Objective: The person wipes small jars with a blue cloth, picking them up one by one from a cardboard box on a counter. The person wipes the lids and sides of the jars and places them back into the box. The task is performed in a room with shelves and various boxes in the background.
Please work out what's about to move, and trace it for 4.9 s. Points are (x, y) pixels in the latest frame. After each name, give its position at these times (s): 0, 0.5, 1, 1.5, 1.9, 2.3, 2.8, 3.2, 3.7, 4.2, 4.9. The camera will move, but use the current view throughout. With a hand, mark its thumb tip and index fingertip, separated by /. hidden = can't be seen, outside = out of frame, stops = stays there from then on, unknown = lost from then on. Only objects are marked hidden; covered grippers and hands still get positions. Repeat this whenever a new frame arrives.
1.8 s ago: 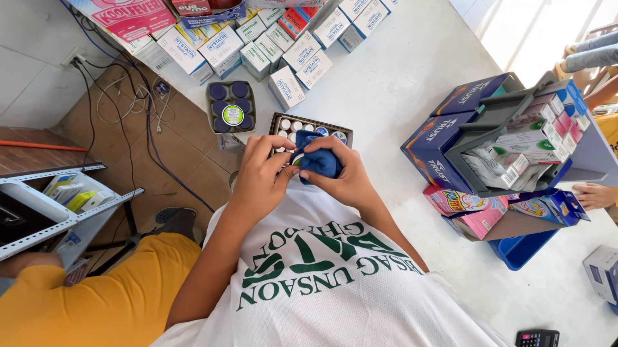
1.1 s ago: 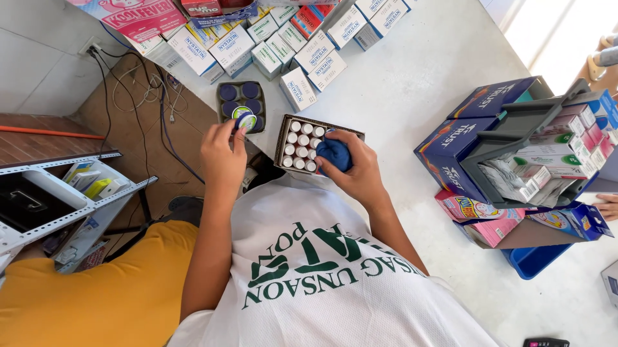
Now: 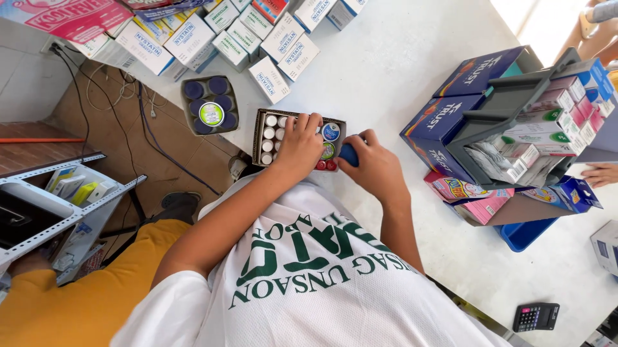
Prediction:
blue cloth: (349, 154) (354, 153) (355, 151) (350, 153) (367, 145) (341, 148) (322, 148) (317, 158) (315, 150) (300, 151) (305, 164)
small jar with green label: (327, 150) (331, 152) (331, 153) (328, 153) (330, 148) (320, 144) (302, 141) (291, 151) (292, 149) (285, 154) hidden
left hand: (321, 147)/(315, 142) (325, 149)/(323, 145) (324, 134)/(323, 140) (316, 137)/(315, 143) (330, 149)/(328, 134) (326, 154)/(322, 138) (303, 142)/(303, 132) (288, 149)/(289, 133) (282, 160)/(301, 144) (282, 152)/(289, 143) (293, 171)/(285, 157)
right hand: (339, 163)/(346, 145) (343, 163)/(350, 142) (343, 160)/(350, 138) (339, 165)/(347, 131) (346, 153)/(367, 120) (327, 153)/(345, 122) (298, 158)/(316, 125) (301, 172)/(318, 129) (291, 158)/(319, 127) (284, 164)/(291, 127) (292, 183)/(290, 146)

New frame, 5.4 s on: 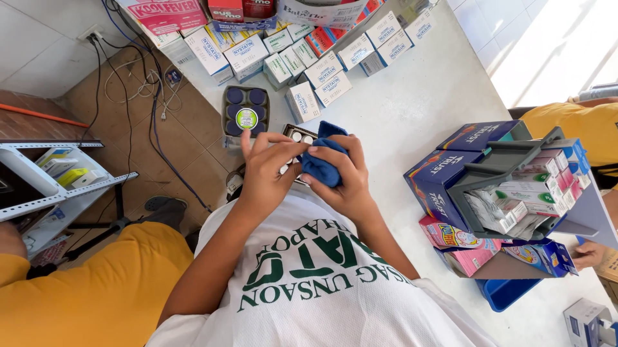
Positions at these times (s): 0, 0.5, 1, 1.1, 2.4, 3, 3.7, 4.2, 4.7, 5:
blue cloth: (323, 160) (322, 157) (295, 150) (289, 149) (373, 161) (364, 178) (363, 151) (338, 160) (343, 166) (320, 165)
small jar with green label: hidden (300, 154) (279, 146) (269, 143) (250, 119) stops
small jar with green label: hidden hidden hidden hidden (347, 169) hidden hidden (319, 154) (325, 166) (298, 153)
left hand: (311, 163)/(310, 147) (308, 163)/(307, 141) (278, 149)/(279, 141) (264, 143)/(267, 136) (342, 159)/(342, 163) (343, 157)/(345, 160) (352, 152)/(356, 137) (314, 149)/(318, 135) (331, 180)/(318, 161) (299, 151)/(307, 132)
right hand: (301, 176)/(312, 149) (296, 176)/(305, 151) (283, 169)/(299, 140) (277, 161)/(293, 133) (364, 171)/(373, 146) (357, 188)/(363, 168) (343, 160)/(361, 133) (339, 172)/(348, 129) (338, 152)/(339, 129) (310, 188)/(322, 140)

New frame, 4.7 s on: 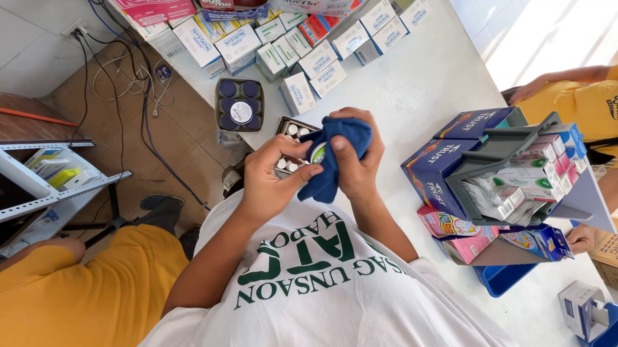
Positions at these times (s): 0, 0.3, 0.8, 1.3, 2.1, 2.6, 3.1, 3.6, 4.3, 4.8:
blue cloth: (336, 152) (313, 152) (330, 135) (304, 142) (311, 136) (329, 143) (322, 148) (312, 144) (330, 140) (373, 140)
small jar with green label: (318, 153) (291, 140) (299, 159) (278, 144) (275, 141) (308, 142) (308, 139) (260, 109) (248, 107) (248, 107)
left hand: (325, 167)/(311, 149) (291, 138)/(299, 119) (286, 161)/(308, 139) (269, 144)/(284, 130) (262, 142)/(275, 132) (300, 143)/(311, 133) (305, 143)/(310, 130) (252, 114)/(255, 122) (259, 124)/(245, 100) (255, 116)/(255, 89)
right hand: (331, 138)/(332, 116) (303, 174)/(314, 126) (314, 145)/(336, 107) (281, 162)/(298, 129) (300, 136)/(311, 110) (329, 159)/(334, 129) (342, 141)/(331, 119) (333, 97)/(308, 107) (326, 123)/(325, 114) (365, 144)/(361, 133)

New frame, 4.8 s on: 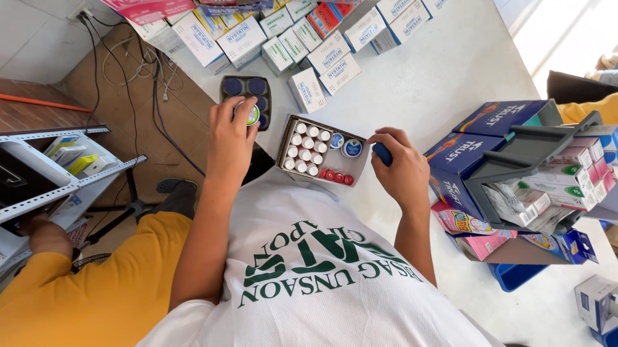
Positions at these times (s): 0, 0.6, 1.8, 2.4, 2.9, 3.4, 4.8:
blue cloth: (382, 153) (381, 164) (371, 169) (364, 169) (367, 167) (402, 185) (409, 190)
small jar with green label: hidden (247, 106) (247, 106) (247, 106) (254, 103) hidden (352, 164)
small jar with green label: (249, 115) (359, 160) (348, 159) (348, 159) (348, 159) hidden hidden
left hand: (256, 125)/(255, 99) (355, 157)/(367, 147) (350, 153)/(366, 138) (242, 119)/(241, 87) (259, 120)/(257, 87) (339, 146)/(340, 149) (340, 148)/(339, 154)
right hand: (374, 156)/(369, 145) (377, 169)/(372, 153) (367, 174)/(364, 156) (360, 173)/(352, 155) (363, 170)/(353, 148) (356, 164)/(351, 153) (362, 165)/(365, 158)

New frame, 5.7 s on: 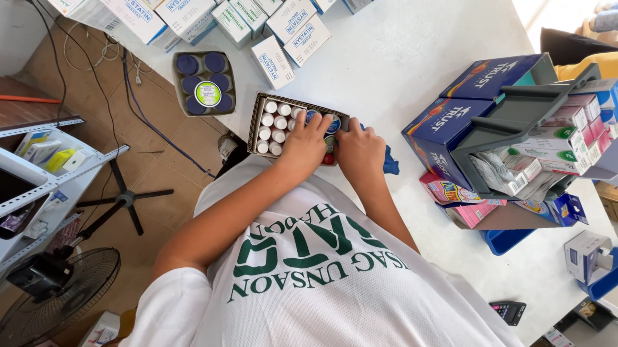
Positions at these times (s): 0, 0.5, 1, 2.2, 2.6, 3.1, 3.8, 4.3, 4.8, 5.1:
blue cloth: (389, 162) (386, 171) (316, 156) (372, 174) (353, 150) (343, 159) (340, 160) (340, 161) (353, 169) (311, 180)
small jar with green label: (328, 144) (313, 145) (313, 145) hidden hidden hidden hidden hidden hidden hidden
small jar with green label: (208, 93) (208, 93) (214, 99) hidden (325, 142) stops
small blue jar with blue label: (332, 123) (332, 123) (332, 123) (332, 123) (332, 123) (332, 123) (338, 127) (341, 129) (341, 127) (305, 134)
small blue jar with blue label: hidden hidden hidden hidden hidden hidden hidden (333, 130) (325, 135) (274, 156)
left hand: (315, 138)/(316, 141) (311, 119)/(311, 119) (216, 117)/(202, 95) (306, 143)/(306, 136) (319, 132)/(324, 126) (319, 125)/(322, 131) (325, 136)/(325, 132) (338, 145)/(325, 135) (333, 150)/(322, 132) (294, 176)/(279, 157)
right hand: (339, 143)/(344, 138) (333, 148)/(339, 137) (303, 162)/(303, 143) (319, 154)/(323, 142) (346, 151)/(348, 137) (342, 166)/(348, 142) (337, 168)/(347, 144) (338, 169)/(346, 144) (342, 173)/(346, 143) (279, 200)/(312, 149)

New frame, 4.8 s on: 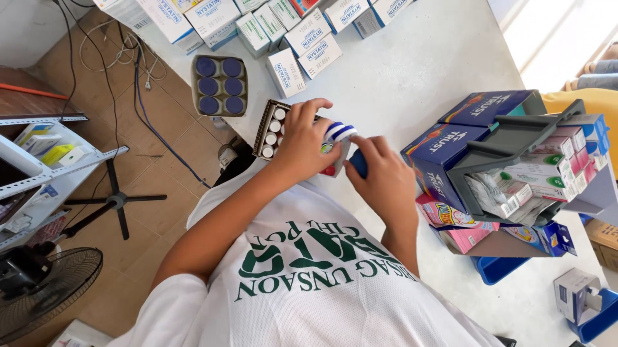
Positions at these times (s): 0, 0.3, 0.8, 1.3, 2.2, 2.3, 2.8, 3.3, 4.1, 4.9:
blue cloth: (358, 163) (326, 157) (279, 168) (244, 191) (209, 237) (219, 229) (218, 226) (227, 223) (228, 234) (259, 208)
small blue jar with blue label: (345, 133) (306, 139) (259, 172) (231, 190) (197, 217) (201, 218) (201, 222) (201, 226) (200, 235) (249, 212)
small blue jar with blue label: (333, 131) (288, 141) (236, 172) (207, 191) (176, 222) (180, 228) (181, 238) (194, 240) (177, 247) (215, 228)
left hand: (340, 146)/(331, 129) (305, 160)/(292, 143) (256, 188)/(235, 172) (231, 203)/(207, 191) (193, 224)/(182, 214) (201, 231)/(186, 219) (201, 236)/(193, 213) (202, 221)/(205, 220) (207, 233)/(207, 229) (251, 213)/(250, 206)
right hand: (347, 166)/(353, 138) (293, 176)/(329, 126) (271, 157)/(276, 127) (230, 186)/(237, 149) (185, 242)/(192, 217) (194, 230)/(205, 207) (199, 231)/(208, 197) (210, 228)/(208, 190) (232, 223)/(213, 188) (283, 184)/(254, 138)

